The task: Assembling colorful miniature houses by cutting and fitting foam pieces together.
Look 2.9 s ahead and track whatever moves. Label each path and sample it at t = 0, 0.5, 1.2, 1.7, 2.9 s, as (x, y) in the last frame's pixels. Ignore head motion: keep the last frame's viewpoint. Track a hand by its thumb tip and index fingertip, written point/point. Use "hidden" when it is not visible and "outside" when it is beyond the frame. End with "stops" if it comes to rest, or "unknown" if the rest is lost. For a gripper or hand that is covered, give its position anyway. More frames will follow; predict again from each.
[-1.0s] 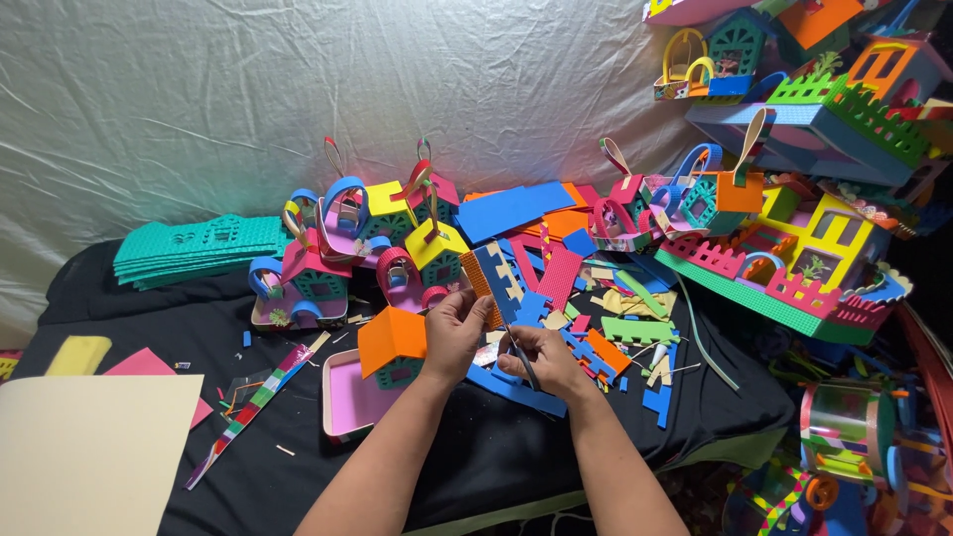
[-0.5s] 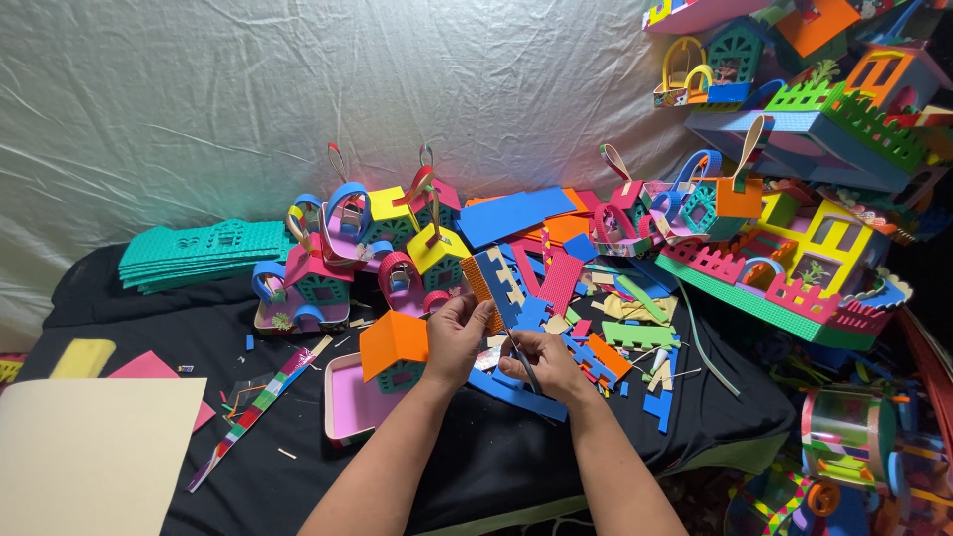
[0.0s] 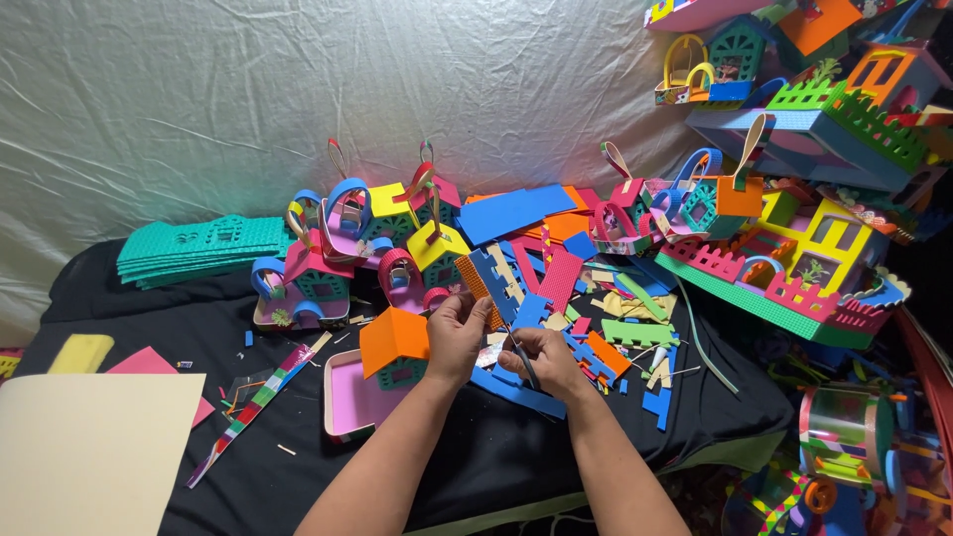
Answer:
orange and blue foam piece: (482, 289) (480, 287) (485, 290) (489, 291) (504, 303)
left hand: (490, 296)/(491, 294) (487, 295)/(490, 293) (492, 298)/(493, 303) (498, 297)/(498, 308) (508, 313)/(507, 321)
right hand: (493, 356)/(501, 361) (492, 354)/(501, 358) (497, 357)/(518, 334) (498, 357)/(519, 330) (501, 351)/(514, 317)

